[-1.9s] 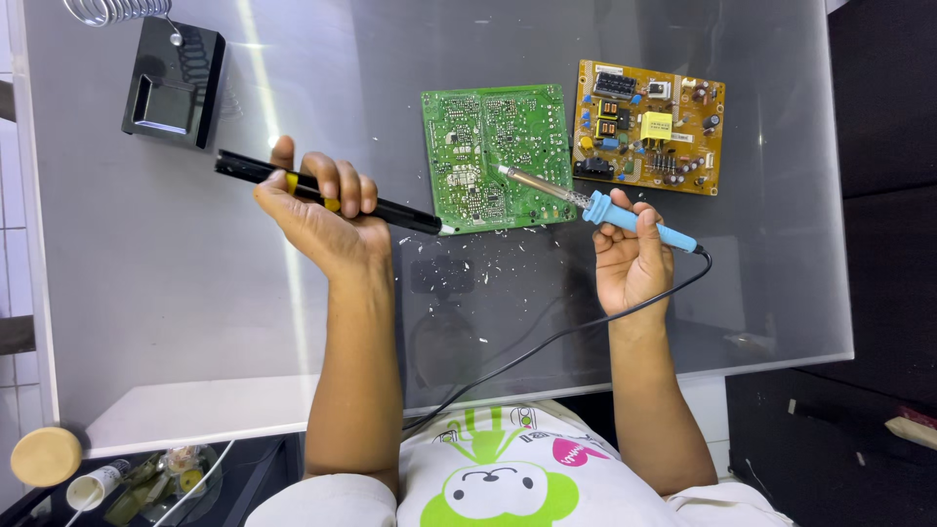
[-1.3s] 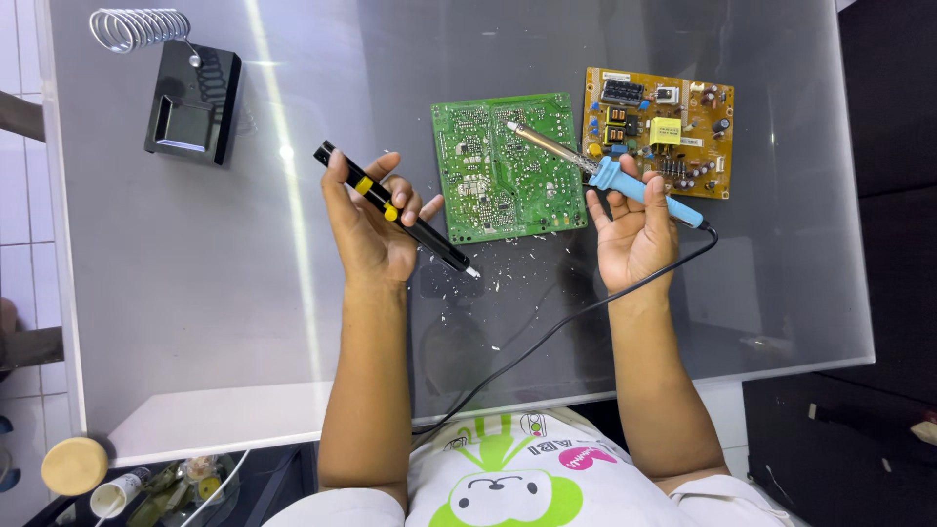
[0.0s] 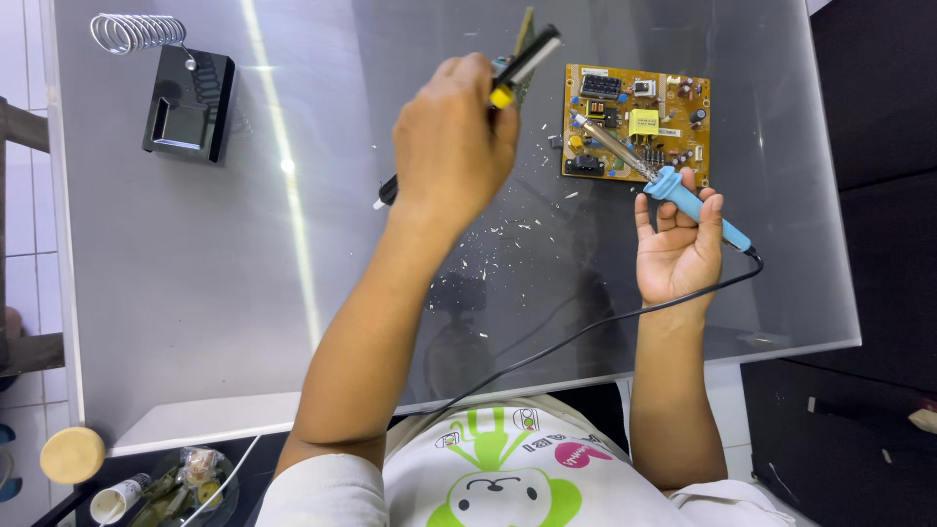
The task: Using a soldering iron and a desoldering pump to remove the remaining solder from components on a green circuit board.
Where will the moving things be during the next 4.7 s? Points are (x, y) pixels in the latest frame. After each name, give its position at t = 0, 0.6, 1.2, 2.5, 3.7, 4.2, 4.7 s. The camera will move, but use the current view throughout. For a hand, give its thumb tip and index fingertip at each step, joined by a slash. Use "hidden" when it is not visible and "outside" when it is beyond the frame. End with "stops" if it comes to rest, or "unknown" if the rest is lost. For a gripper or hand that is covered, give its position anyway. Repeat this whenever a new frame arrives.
green circuit board: (520, 85) (516, 119) (491, 178) stops
blue-handled soldering iron: (663, 184) (671, 188) (591, 198) (569, 224) (555, 222) stops
black and yellow desoldering pump: (471, 114) (465, 100) (398, 194) (365, 246) (389, 250) stops
left hand: (502, 102)/(482, 98) (482, 106)/(464, 114) (425, 158)/(420, 161) (386, 220)/(343, 196) (423, 223)/(388, 194) (421, 223)/(383, 192) (425, 225)/(389, 197)
right hand: (719, 200)/(707, 198) (725, 208)/(712, 205) (640, 203)/(629, 196) (617, 221)/(610, 218) (592, 225)/(593, 223) (595, 220)/(593, 218) (595, 217)/(595, 216)

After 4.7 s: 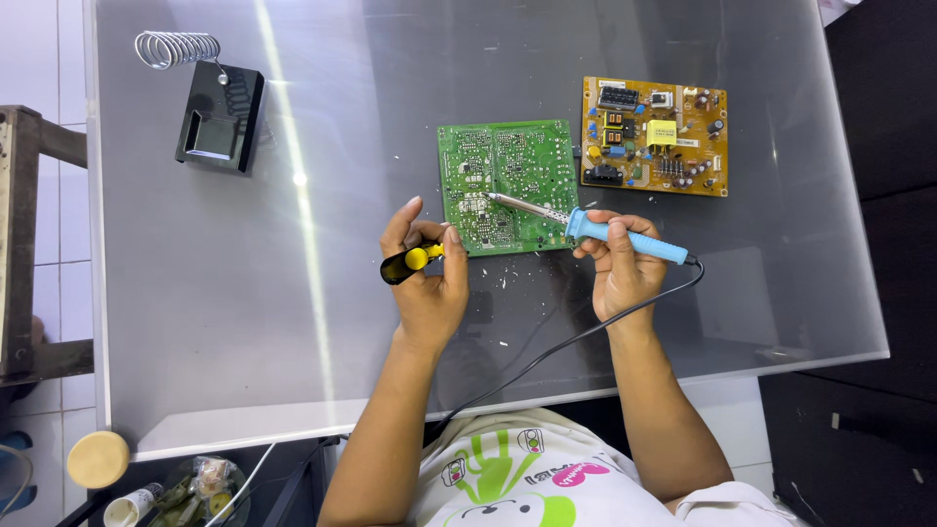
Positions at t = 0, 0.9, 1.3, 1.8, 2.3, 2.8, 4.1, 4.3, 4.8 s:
blue-handled soldering iron: (578, 224) (580, 213) (564, 191) (558, 177) (551, 180) (576, 168) (587, 176) (588, 181) (607, 208)
black and yellow desoldering pump: (417, 259) (402, 252) (369, 229) (381, 218) (382, 220) (380, 218) (395, 195) (403, 190) (384, 192)
left hand: (450, 231)/(416, 204) (439, 227)/(401, 199) (387, 202)/(339, 179) (398, 194)/(350, 171) (400, 195)/(354, 171) (398, 192)/(352, 169) (412, 173)/(370, 149) (419, 170)/(377, 144) (321, 220)/(410, 179)
right hand: (617, 225)/(616, 224) (616, 208)/(618, 207) (587, 193)/(590, 188) (575, 169)/(575, 166) (564, 182)/(560, 175) (602, 149)/(596, 145) (618, 155)/(615, 159) (620, 160)/(617, 163) (654, 202)/(647, 201)

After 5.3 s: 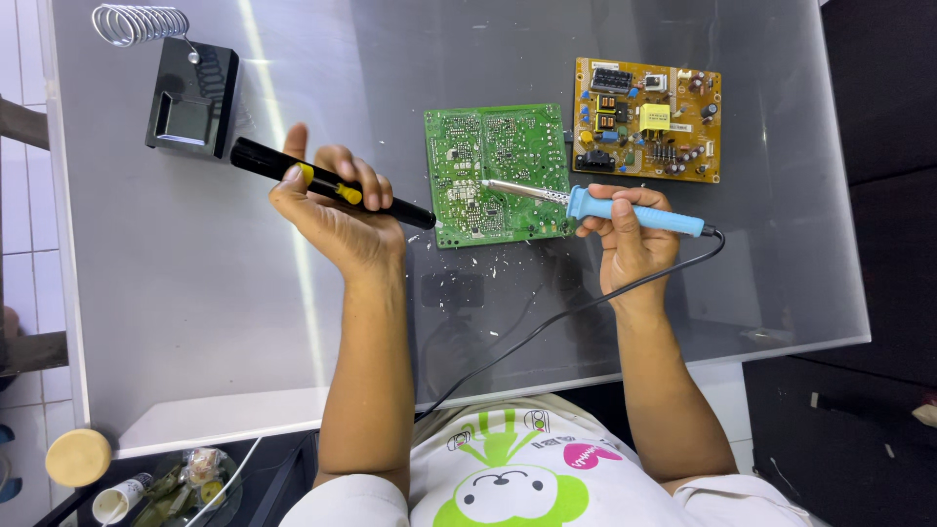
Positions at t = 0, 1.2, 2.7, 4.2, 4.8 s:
blue-handled soldering iron: (580, 203) (580, 182) (578, 201) (543, 213) (545, 216)
black and yellow desoldering pump: (335, 184) (343, 182) (387, 187) (390, 190) (371, 185)
left hand: (291, 167)/(298, 134) (335, 165)/(326, 152) (411, 168)/(385, 148) (416, 169)/(391, 149) (391, 164)/(344, 140)
right hand: (621, 200)/(619, 200) (619, 169)/(614, 169) (625, 192)/(619, 191) (548, 216)/(559, 213) (555, 220)/(558, 217)

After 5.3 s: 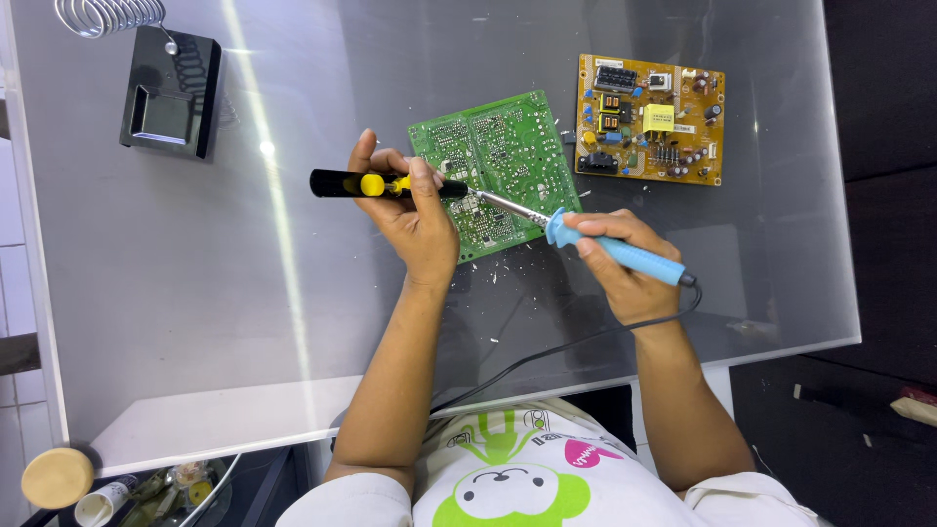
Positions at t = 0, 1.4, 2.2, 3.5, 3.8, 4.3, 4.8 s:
green circuit board: (495, 176) (495, 176) (495, 176) (501, 196) (503, 191) stops
blue-handled soldering iron: (562, 228) (613, 217) (618, 184) (635, 202) (589, 197) (588, 191) (584, 183)
black and yellow desoldering pump: (389, 186) (338, 207) (385, 199) (399, 175) (400, 174) (403, 224) (409, 234)
left hand: (415, 163)/(366, 139) (294, 185)/(295, 163) (412, 169)/(389, 149) (433, 145)/(427, 143) (431, 138)/(430, 136) (431, 186)/(426, 173) (439, 199)/(434, 186)
right hand: (575, 237)/(579, 230) (659, 222)/(652, 220) (672, 195)/(658, 190) (691, 212)/(675, 203) (644, 204)/(630, 195) (643, 198)/(629, 193) (638, 190)/(624, 186)

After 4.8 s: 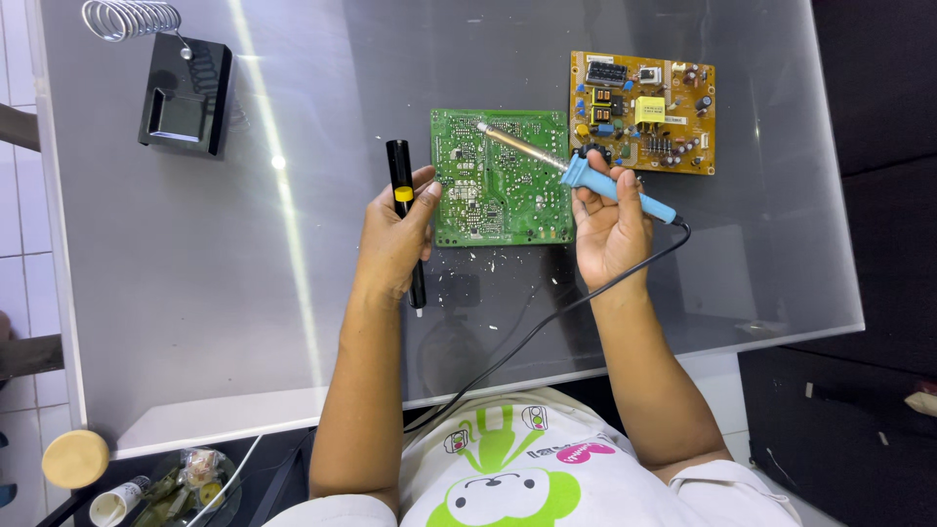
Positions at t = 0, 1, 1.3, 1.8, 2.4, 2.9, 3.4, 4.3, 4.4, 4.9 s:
blue-handled soldering iron: (577, 171) (572, 204) (578, 196) (585, 184) (582, 176) (582, 166) (578, 146) (580, 155) (579, 160) (615, 198)
black and yellow desoldering pump: (408, 222) (394, 203) (395, 203) (385, 204) (392, 205) (393, 206) (398, 206) (401, 173) (406, 172) (389, 169)
left hand: (437, 188)/(432, 177) (422, 181)/(384, 147) (421, 182)/(385, 147) (415, 185)/(368, 148) (423, 185)/(381, 145) (425, 187)/(382, 147) (428, 187)/(388, 146) (428, 153)/(376, 116) (432, 153)/(382, 114) (419, 150)/(403, 126)
right hand: (630, 176)/(616, 173) (624, 201)/(611, 204) (632, 187)/(616, 192) (635, 166)/(620, 171) (633, 154)/(619, 163) (631, 142)/(618, 151) (616, 115)/(612, 116) (615, 134)/(615, 113) (619, 140)/(617, 121) (676, 199)/(667, 186)

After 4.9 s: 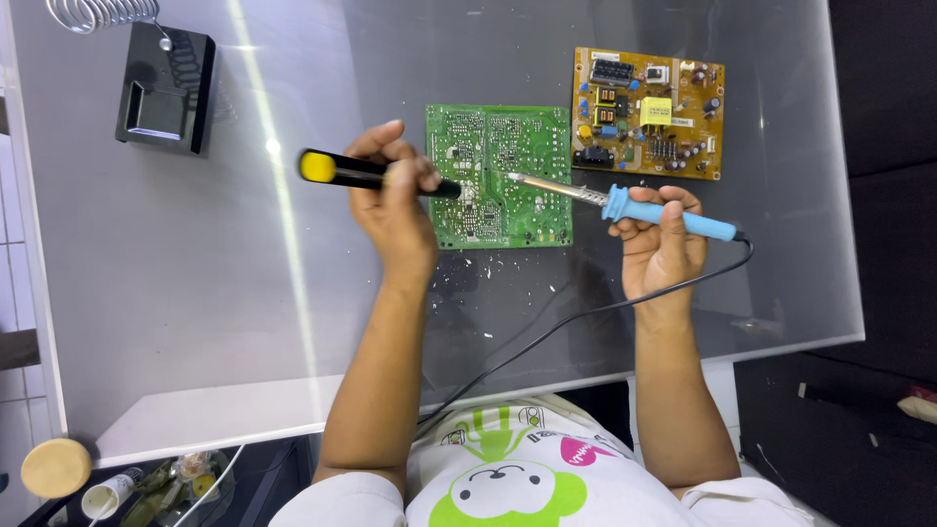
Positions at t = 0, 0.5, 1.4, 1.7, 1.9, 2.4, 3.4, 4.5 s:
blue-handled soldering iron: (616, 203) (574, 224) (552, 231) (549, 232) (545, 236) (529, 251) (590, 230) (643, 199)
black and yellow desoldering pump: (379, 176) (305, 209) (333, 198) (351, 197) (356, 197) (385, 208) (400, 174) (321, 209)
left hand: (412, 156)/(394, 130) (250, 197)/(272, 149) (334, 182)/(314, 163) (368, 181)/(339, 162) (379, 180)/(349, 163) (413, 182)/(385, 167) (427, 152)/(384, 122) (268, 193)/(274, 163)
right hand: (679, 207)/(670, 193) (624, 234)/(626, 222) (586, 247)/(594, 237) (583, 249)/(590, 239) (573, 255)/(579, 249) (542, 274)/(549, 272) (633, 246)/(627, 245) (712, 187)/(688, 194)

